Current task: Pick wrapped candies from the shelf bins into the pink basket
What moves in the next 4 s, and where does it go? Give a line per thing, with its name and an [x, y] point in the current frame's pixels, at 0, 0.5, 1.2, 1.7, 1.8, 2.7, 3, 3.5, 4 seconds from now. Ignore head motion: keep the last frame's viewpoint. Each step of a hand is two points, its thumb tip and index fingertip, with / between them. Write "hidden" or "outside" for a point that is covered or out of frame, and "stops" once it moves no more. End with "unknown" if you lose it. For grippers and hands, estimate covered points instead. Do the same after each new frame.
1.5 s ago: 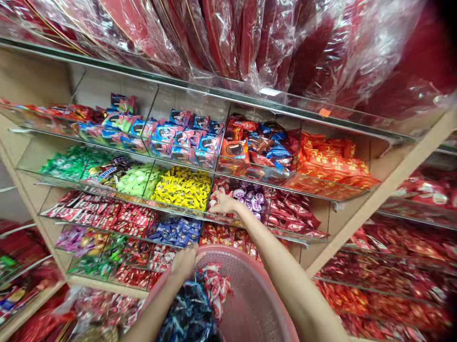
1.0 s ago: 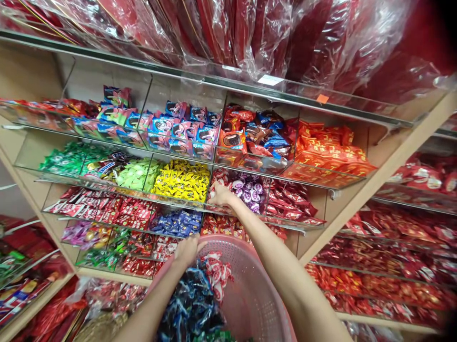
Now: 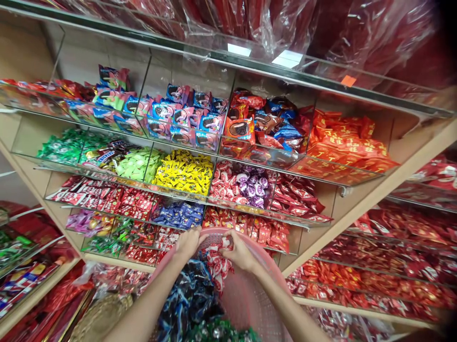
pink plastic basket: [222, 298] [223, 297] [221, 292] [222, 281] [222, 279] [218, 274] [219, 276] [219, 277] [222, 282]
handful of red-and-white candies: [226, 244] [210, 248] hidden hidden hidden hidden hidden hidden hidden
right hand: [222, 251]/[224, 238] [209, 255]/[206, 242] [208, 248]/[205, 238] [220, 180]/[224, 165] [218, 179]/[220, 164] [214, 183]/[217, 170] [214, 183]/[217, 172] [215, 180]/[218, 172] [219, 176]/[222, 171]

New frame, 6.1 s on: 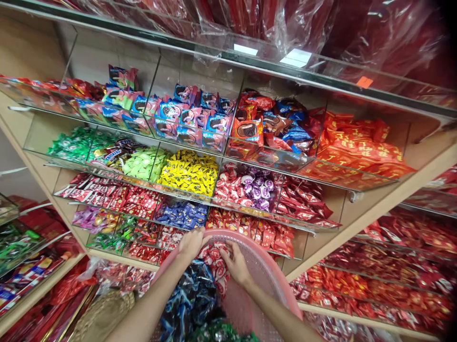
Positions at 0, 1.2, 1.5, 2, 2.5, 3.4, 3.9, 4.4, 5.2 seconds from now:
pink plastic basket: [225, 298] [223, 280] [223, 281] [222, 278] [224, 281] [225, 286] [225, 290] [221, 310] [222, 313]
handful of red-and-white candies: hidden hidden hidden hidden hidden [221, 186] [228, 179] [226, 232] [218, 259]
right hand: [223, 250]/[224, 241] [217, 198]/[219, 180] [220, 196]/[219, 180] [220, 196]/[219, 179] [221, 198]/[218, 180] [223, 193]/[223, 179] [228, 186]/[228, 172] [228, 246]/[226, 226] [220, 277]/[214, 258]

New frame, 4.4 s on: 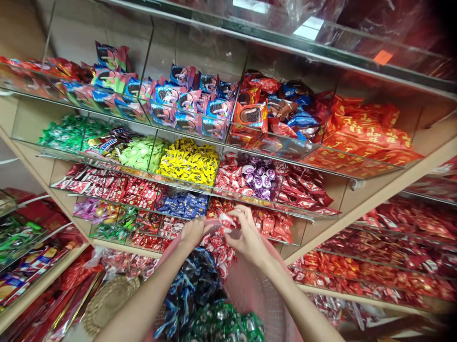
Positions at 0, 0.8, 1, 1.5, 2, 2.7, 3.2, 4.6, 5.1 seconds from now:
pink plastic basket: [223, 293] [224, 295] [224, 295] [224, 294] [223, 294] [224, 292] [223, 292] [226, 280] [227, 285]
handful of red-and-white candies: [227, 221] [219, 247] [219, 247] [218, 249] hidden hidden hidden hidden hidden
red-and-white wrapped candy: hidden hidden hidden hidden hidden hidden hidden [238, 192] [230, 203]
right hand: [230, 234]/[228, 215] [222, 263]/[215, 246] [221, 263]/[216, 245] [215, 262]/[215, 245] [238, 241]/[240, 229] [235, 241]/[232, 234] [237, 248]/[228, 238] [239, 189]/[238, 191] [236, 195]/[233, 195]

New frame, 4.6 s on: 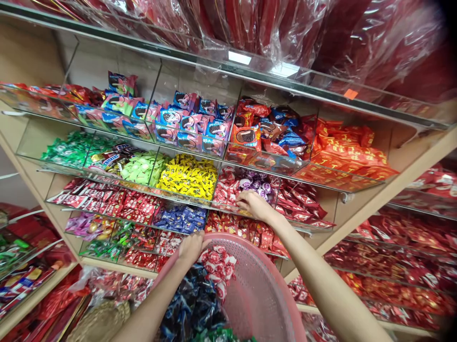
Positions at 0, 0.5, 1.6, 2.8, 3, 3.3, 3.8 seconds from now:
red-and-white wrapped candy: [236, 205] [229, 216] hidden hidden hidden hidden hidden
right hand: [238, 202]/[236, 204] [235, 208]/[231, 209] [238, 205]/[231, 198] [239, 202]/[230, 202] [240, 203]/[233, 204] [239, 204]/[233, 202] [233, 201]/[233, 195]

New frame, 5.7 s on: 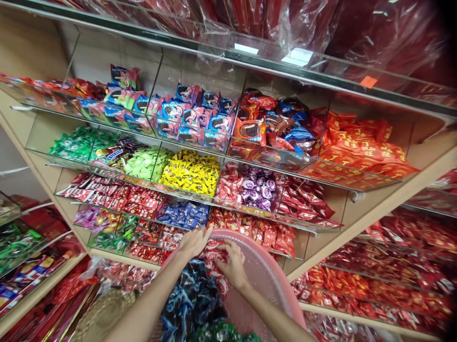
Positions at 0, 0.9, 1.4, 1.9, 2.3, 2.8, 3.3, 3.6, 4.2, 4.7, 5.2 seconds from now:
pink plastic basket: [227, 299] [229, 288] [229, 287] [230, 286] [230, 288] [229, 292] [229, 295] stops
small bunch of red-and-white candies: hidden hidden hidden [222, 189] [222, 189] [224, 190] [236, 194] [229, 230] [230, 249] hidden hidden
right hand: [216, 259]/[217, 250] [242, 198]/[232, 199] [236, 197]/[231, 194] [221, 195]/[221, 190] [223, 200]/[222, 190] [225, 198]/[223, 190] [229, 201]/[229, 190] [228, 236]/[228, 226] [232, 247]/[230, 240] [234, 242]/[235, 234] [226, 246]/[229, 242]

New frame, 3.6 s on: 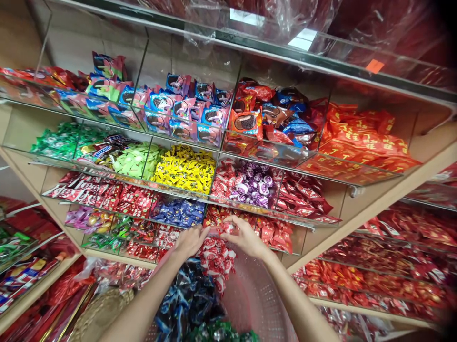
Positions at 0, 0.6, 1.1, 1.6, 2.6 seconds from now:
small bunch of red-and-white candies: [226, 229] [227, 247] hidden hidden hidden
right hand: [224, 236]/[224, 225] [229, 246]/[227, 238] [230, 241]/[232, 232] [223, 245]/[226, 241] [222, 245]/[223, 240]

